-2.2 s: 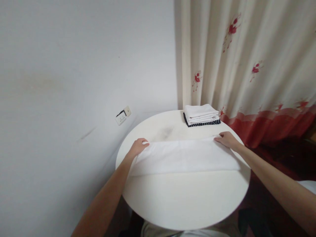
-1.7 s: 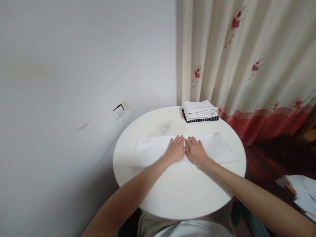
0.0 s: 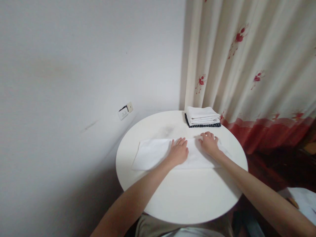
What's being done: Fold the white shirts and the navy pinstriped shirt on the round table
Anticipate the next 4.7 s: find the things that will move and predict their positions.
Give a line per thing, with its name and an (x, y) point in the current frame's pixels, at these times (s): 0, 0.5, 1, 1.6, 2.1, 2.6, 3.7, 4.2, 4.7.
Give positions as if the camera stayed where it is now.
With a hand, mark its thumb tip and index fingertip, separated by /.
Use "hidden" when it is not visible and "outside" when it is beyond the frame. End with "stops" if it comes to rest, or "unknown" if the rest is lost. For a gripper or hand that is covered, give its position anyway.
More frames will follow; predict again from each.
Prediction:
left hand: (185, 148)/(186, 141) (187, 151)/(188, 143) (187, 152)/(188, 143) (169, 148)/(167, 140) (162, 143)/(160, 137) (185, 147)/(186, 141) (185, 149)/(185, 142) (166, 144)/(165, 138) (157, 141)/(155, 140)
right hand: (201, 139)/(201, 136) (190, 147)/(190, 140) (213, 136)/(217, 130) (186, 146)/(186, 139) (186, 147)/(186, 139) (187, 146)/(186, 139) (220, 143)/(220, 141) (212, 143)/(209, 137) (206, 138)/(207, 137)

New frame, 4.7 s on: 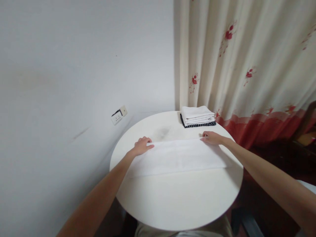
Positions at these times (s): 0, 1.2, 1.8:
white shirt: (179, 156) (179, 151) (181, 148)
left hand: (153, 145)/(151, 143) (145, 139)/(144, 139) (139, 157)/(143, 157)
right hand: (202, 138)/(203, 137) (208, 137)/(208, 136) (223, 150)/(219, 151)

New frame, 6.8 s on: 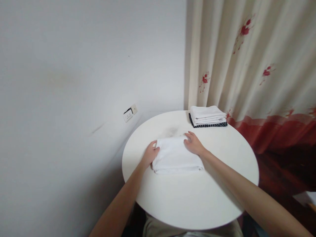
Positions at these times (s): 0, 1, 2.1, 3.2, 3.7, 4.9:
left hand: (159, 148)/(158, 142) (177, 150)/(176, 140) (176, 150)/(177, 141) (165, 145)/(164, 139) stops
right hand: (185, 140)/(184, 134) (182, 145)/(180, 136) (186, 143)/(183, 136) (190, 140)/(191, 134) stops

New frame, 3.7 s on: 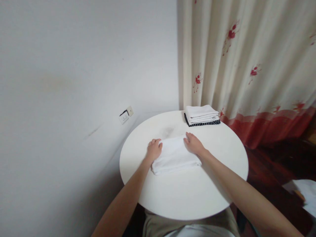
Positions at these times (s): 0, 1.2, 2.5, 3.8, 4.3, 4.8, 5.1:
white shirt: (175, 155) (175, 155) (176, 155) (200, 106) (200, 110) stops
left hand: (160, 144)/(160, 140) (160, 144)/(161, 140) (165, 151)/(166, 148) (192, 107)/(192, 105) (199, 104)/(197, 102) (201, 107)/(199, 105) (202, 110)/(202, 107)
right hand: (185, 139)/(185, 133) (186, 138)/(186, 134) (189, 148)/(188, 146) (207, 104)/(208, 107) (202, 103)/(202, 101) (203, 103)/(204, 102) (207, 102)/(207, 102)

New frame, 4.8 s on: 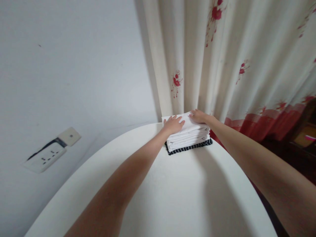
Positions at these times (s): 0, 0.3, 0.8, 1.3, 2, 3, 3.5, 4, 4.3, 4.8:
left hand: (185, 122)/(182, 119) (187, 130)/(186, 125) (156, 161)/(156, 148) (143, 200)/(144, 182) (141, 198)/(145, 182) (134, 195)/(143, 183) (127, 199)/(142, 181) (126, 201)/(142, 184) (125, 203)/(141, 183) (126, 199)/(140, 180)
right hand: (188, 115)/(189, 112) (193, 115)/(192, 113) (168, 152)/(166, 141) (147, 195)/(148, 178) (151, 195)/(151, 183) (151, 195)/(152, 183) (151, 195)/(151, 183) (151, 195)/(151, 183) (152, 196)/(151, 183) (179, 146)/(177, 136)

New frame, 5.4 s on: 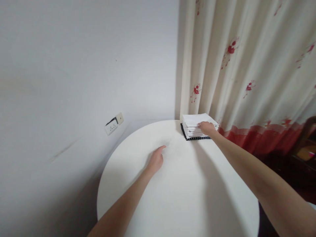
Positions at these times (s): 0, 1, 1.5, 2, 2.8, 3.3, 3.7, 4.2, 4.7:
white shirt: (198, 120) (167, 157) (165, 161) (169, 165) (159, 176) (162, 177) (162, 186) (163, 191) (154, 174)
left hand: (159, 155)/(166, 147) (143, 149)/(148, 140) (184, 184)/(184, 162) (166, 167)/(175, 164) (148, 133)/(151, 131) (163, 160)/(170, 156) (169, 141)/(170, 140) (168, 155)/(173, 148) (140, 108)/(138, 107)
right hand: (200, 126)/(199, 127) (171, 169)/(167, 168) (194, 146)/(187, 143) (190, 149)/(188, 150) (192, 146)/(192, 149) (205, 139)/(203, 138) (190, 153)/(185, 148) (193, 149)/(192, 153) (215, 133)/(208, 134)

